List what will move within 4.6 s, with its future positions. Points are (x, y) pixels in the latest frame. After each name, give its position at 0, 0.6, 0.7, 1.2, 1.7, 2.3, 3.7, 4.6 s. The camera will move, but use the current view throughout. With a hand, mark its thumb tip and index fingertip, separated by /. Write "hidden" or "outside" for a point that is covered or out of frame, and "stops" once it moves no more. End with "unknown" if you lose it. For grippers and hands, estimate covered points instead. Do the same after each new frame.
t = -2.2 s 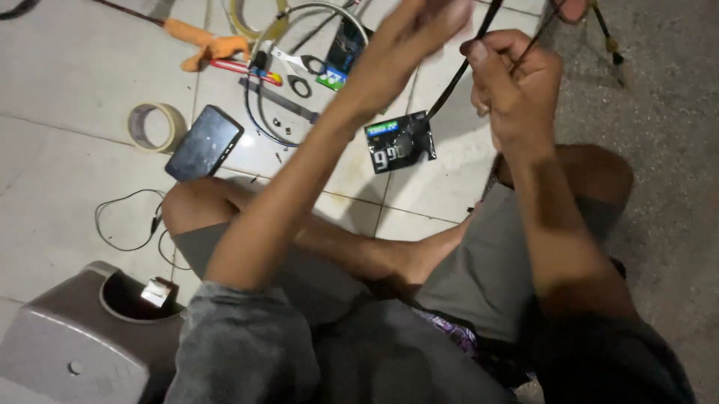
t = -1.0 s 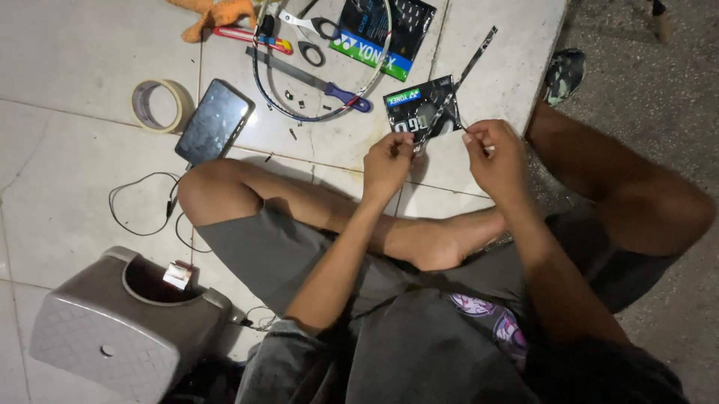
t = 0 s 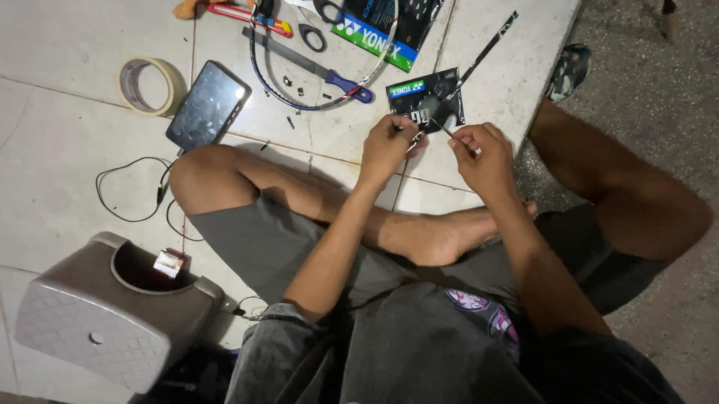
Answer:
black carbon fiber strip: (466, 75) (464, 75) (463, 75) (464, 74) (462, 77) (466, 84) (461, 87) (444, 106)
left hand: (416, 129)/(416, 124) (413, 135)/(409, 126) (413, 134)/(409, 127) (414, 142)/(410, 142) (416, 143)/(416, 151) (408, 142)/(413, 154) (407, 153)/(409, 156) (400, 173)/(406, 179)
right hand: (453, 142)/(456, 137) (448, 136)/(455, 128) (444, 131)/(453, 125) (447, 130)/(454, 129) (446, 129)/(454, 130) (476, 113)/(481, 83) (444, 138)/(456, 139) (442, 137)/(453, 142)

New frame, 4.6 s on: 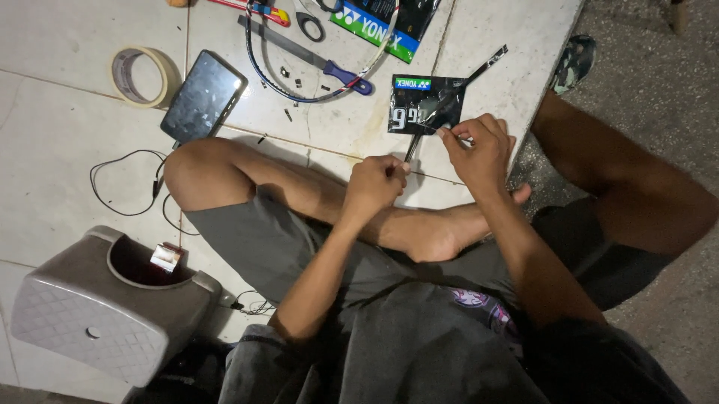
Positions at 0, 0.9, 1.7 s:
black carbon fiber strip: (447, 101) (414, 168) hidden
left hand: (401, 169)/(407, 175) (401, 213)/(403, 221) (431, 237)/(436, 259)
right hand: (444, 133)/(455, 138) (443, 133)/(453, 138) (468, 138)/(470, 115)

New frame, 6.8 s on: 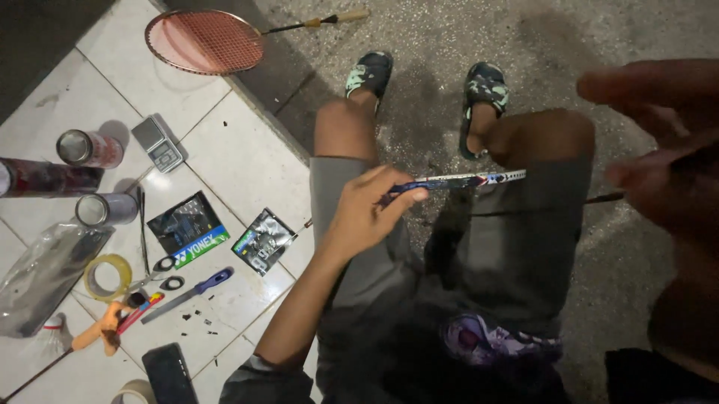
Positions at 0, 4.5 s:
left hand: (420, 195)/(414, 193) (450, 194)/(437, 176)

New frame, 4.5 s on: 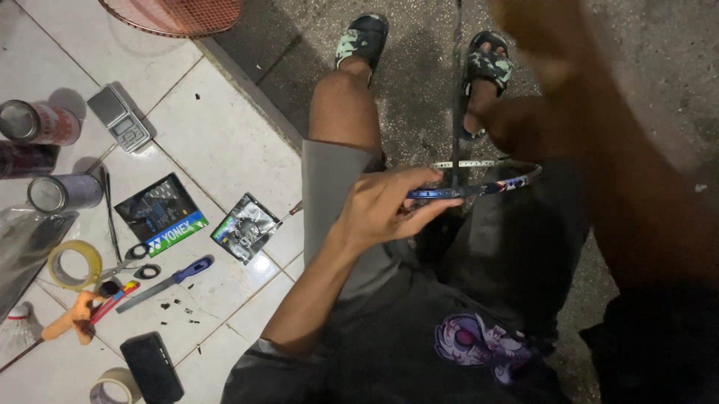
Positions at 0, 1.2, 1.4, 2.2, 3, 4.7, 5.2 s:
black carbon fiber strip: hidden (430, 126) (431, 135) hidden (446, 193) (484, 118) (496, 58)
unstrung blue and white badminton racket: (466, 180) (464, 179) (464, 179) (469, 155) (463, 144) (463, 162) (482, 160)
left hand: (454, 199)/(440, 178) (463, 213)/(450, 180) (464, 213)/(459, 184) (460, 164)/(461, 143) (470, 123)/(466, 106) (449, 157)/(475, 136) (477, 169)/(470, 156)

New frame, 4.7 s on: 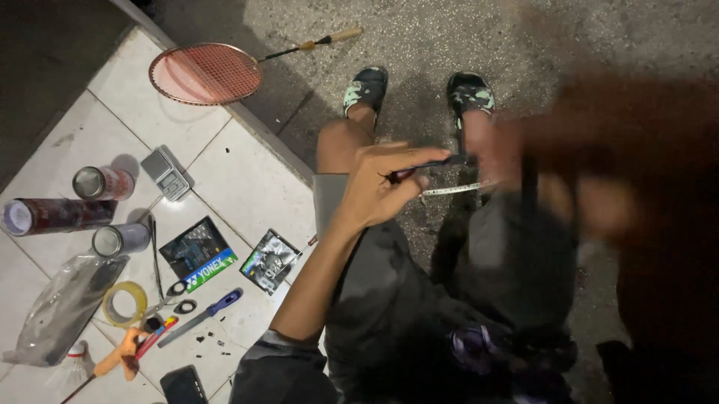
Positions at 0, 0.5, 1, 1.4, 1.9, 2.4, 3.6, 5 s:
black carbon fiber strip: (462, 140) (462, 92) (430, 109) (428, 161) (429, 187) (431, 219) (460, 103) hidden
unstrung blue and white badminton racket: (440, 176) (452, 172) (448, 177) (448, 177) (456, 171) (450, 161) (458, 167) (450, 168)
left hand: (428, 173)/(446, 154) (450, 180)/(442, 170) (446, 196)/(432, 159) (447, 200)/(442, 171) (447, 191)/(444, 173) (443, 179)/(432, 156) (421, 198)/(428, 148) (422, 221)/(420, 164)
right hand: (615, 205)/(587, 221) (508, 113)/(478, 111) (408, 59)/(419, 63) (404, 136)/(417, 142) (478, 73)/(486, 76) (443, 248)/(457, 192) (455, 55)/(465, 74) unknown

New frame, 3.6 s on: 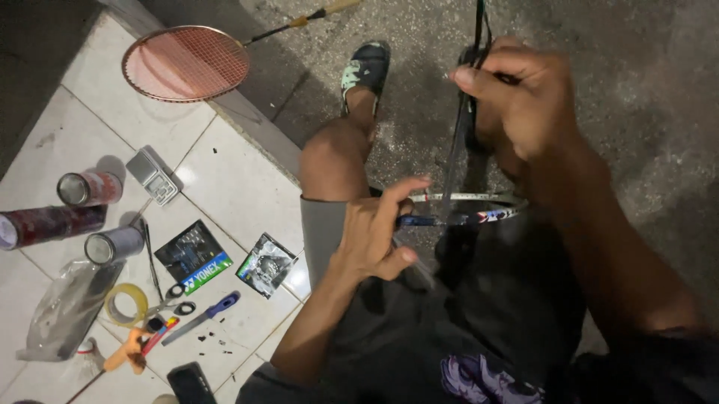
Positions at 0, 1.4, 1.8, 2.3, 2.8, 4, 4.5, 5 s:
black carbon fiber strip: (461, 129) hidden (451, 131) (434, 164) (423, 175) (443, 254) (453, 242) (490, 208)
unstrung blue and white badminton racket: (455, 209) (449, 196) (443, 200) (451, 206) (441, 206) (452, 211) (451, 214) (466, 220)
left hand: (411, 249)/(422, 178) (414, 259)/(415, 187) (424, 273)/(428, 194) (440, 266)/(433, 189) (419, 249)/(441, 213) (400, 179)/(433, 203) (417, 207)/(443, 204) (425, 293)/(427, 207)

